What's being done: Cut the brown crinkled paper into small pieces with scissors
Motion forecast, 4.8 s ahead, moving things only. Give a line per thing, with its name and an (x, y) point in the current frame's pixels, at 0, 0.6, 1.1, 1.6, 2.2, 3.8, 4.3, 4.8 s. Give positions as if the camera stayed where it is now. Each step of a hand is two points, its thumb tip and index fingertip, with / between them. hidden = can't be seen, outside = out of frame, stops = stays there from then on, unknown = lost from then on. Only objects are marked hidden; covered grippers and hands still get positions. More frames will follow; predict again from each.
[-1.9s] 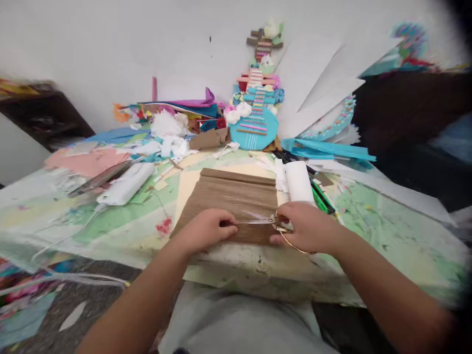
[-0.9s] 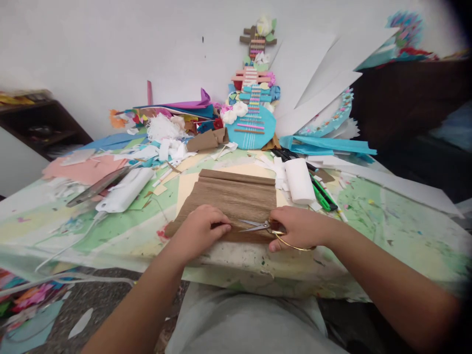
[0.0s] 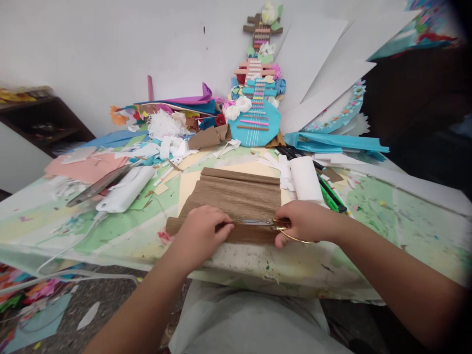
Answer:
gold-handled scissors: (271, 223) (268, 226) (268, 228) (268, 231) (270, 235) (385, 207) (381, 207) (373, 209)
brown crinkled paper sheet: (233, 202) (233, 201) (232, 201) (232, 203) (233, 205) (237, 212) stops
left hand: (232, 225)/(232, 229) (231, 226)/(232, 230) (231, 228)/(232, 231) (232, 233)/(234, 237) (238, 237)/(237, 241) unknown
right hand: (274, 246)/(287, 232) (270, 250)/(284, 234) (268, 247)/(283, 235) (267, 256)/(281, 236) (271, 257)/(285, 240) (380, 204)/(355, 209) (378, 202)/(357, 212) (365, 203)/(350, 214)

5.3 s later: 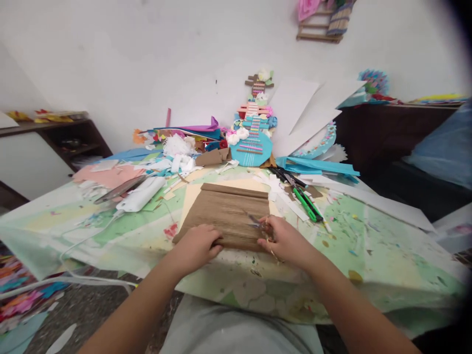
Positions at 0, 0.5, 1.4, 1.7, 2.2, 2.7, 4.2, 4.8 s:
gold-handled scissors: (265, 228) (267, 240) (250, 214) (246, 214) (249, 214) (250, 217) (224, 222) (196, 231)
left hand: (221, 247)/(220, 245) (201, 241)/(209, 235) (206, 217)/(207, 214) (186, 227)/(182, 220) (181, 241)/(182, 235) (198, 259)/(198, 237) (192, 264)/(196, 246) (167, 264)/(179, 246)
right hand: (262, 241)/(263, 228) (263, 247)/(266, 247) (252, 225)/(254, 222) (249, 224)/(253, 222) (251, 224)/(256, 222) (252, 226)/(256, 224) (208, 228)/(206, 234) (182, 240)/(178, 241)

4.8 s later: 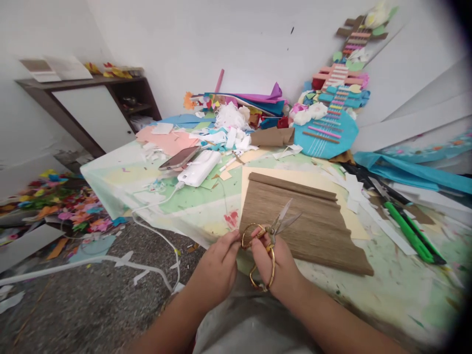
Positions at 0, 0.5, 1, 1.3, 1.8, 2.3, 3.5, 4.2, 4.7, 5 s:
gold-handled scissors: (272, 234) (280, 236) (323, 244) (359, 254) (409, 271) (379, 260) (434, 253) (445, 276) (409, 275) (409, 286)
left hand: (232, 258)/(244, 241) (241, 259)/(249, 243) (260, 265)/(259, 245) (272, 263)/(264, 246) (324, 271)/(322, 252) (321, 277)/(321, 256) (320, 279)/(325, 262) (363, 254)/(348, 238) (364, 242)/(351, 238) (362, 249)/(355, 246)
right hand: (255, 239)/(249, 239) (262, 245)/(258, 243) (301, 250)/(297, 251) (333, 258)/(329, 257) (365, 268)/(361, 264) (354, 261)/(350, 262) (406, 257)/(408, 265) (436, 287)/(439, 277) (425, 301)/(417, 276) (430, 318)/(416, 288)

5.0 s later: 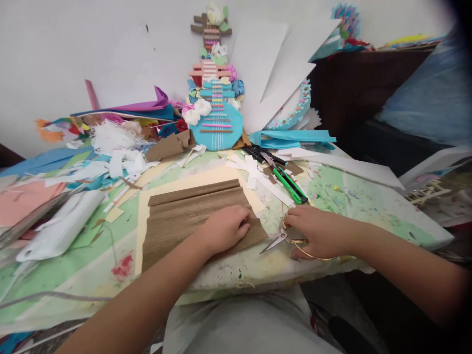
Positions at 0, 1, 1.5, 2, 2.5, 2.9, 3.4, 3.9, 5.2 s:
gold-handled scissors: (284, 235) (285, 242) (280, 243) (281, 240) (280, 242) (278, 240) (272, 241) (267, 240) (266, 239)
left hand: (249, 225)/(249, 223) (259, 281)/(271, 234) unknown
right hand: (295, 253)/(289, 233) (299, 265)/(291, 240) (291, 254)/(288, 241) (292, 254)/(296, 243) (293, 267)/(290, 241) (289, 261)/(292, 242) (284, 262)/(289, 241) (278, 261)/(281, 239) (273, 257)/(270, 236)

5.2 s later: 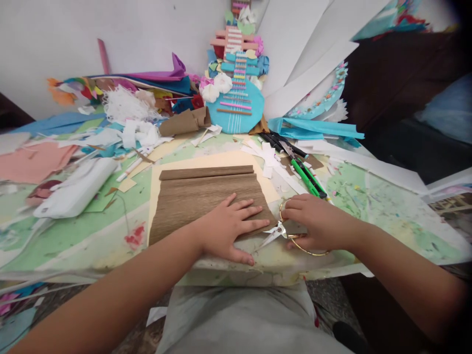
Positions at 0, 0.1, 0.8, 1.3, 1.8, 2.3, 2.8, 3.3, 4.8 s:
gold-handled scissors: (281, 229) (281, 230) (277, 232) (279, 228) (284, 232) (278, 232) (275, 233) (275, 235) (261, 238)
right hand: (288, 248)/(285, 226) (287, 246)/(287, 227) (283, 245)/(290, 228) (286, 246)/(293, 227) (293, 250)/(300, 233) (285, 250)/(291, 232) (281, 249)/(291, 233) (282, 248)/(291, 235) (267, 252)/(278, 239)

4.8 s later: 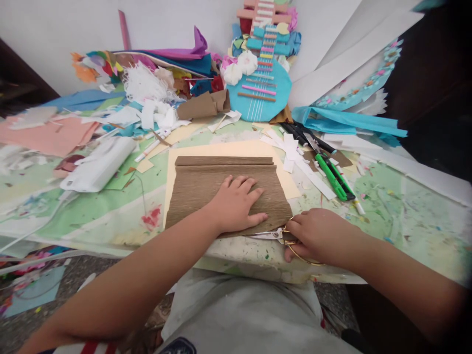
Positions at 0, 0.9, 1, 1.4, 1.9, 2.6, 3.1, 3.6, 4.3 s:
gold-handled scissors: (279, 235) (274, 236) (273, 236) (268, 236) (266, 237) (252, 239) (249, 238) (246, 240) (235, 243)
right hand: (285, 251)/(297, 238) (278, 261)/(293, 240) (275, 260)/(291, 240) (271, 257)/(285, 238) (271, 260)/(285, 239) (254, 263)/(266, 235) (252, 259)/(264, 238) (248, 261)/(262, 241) (235, 268)/(251, 248)

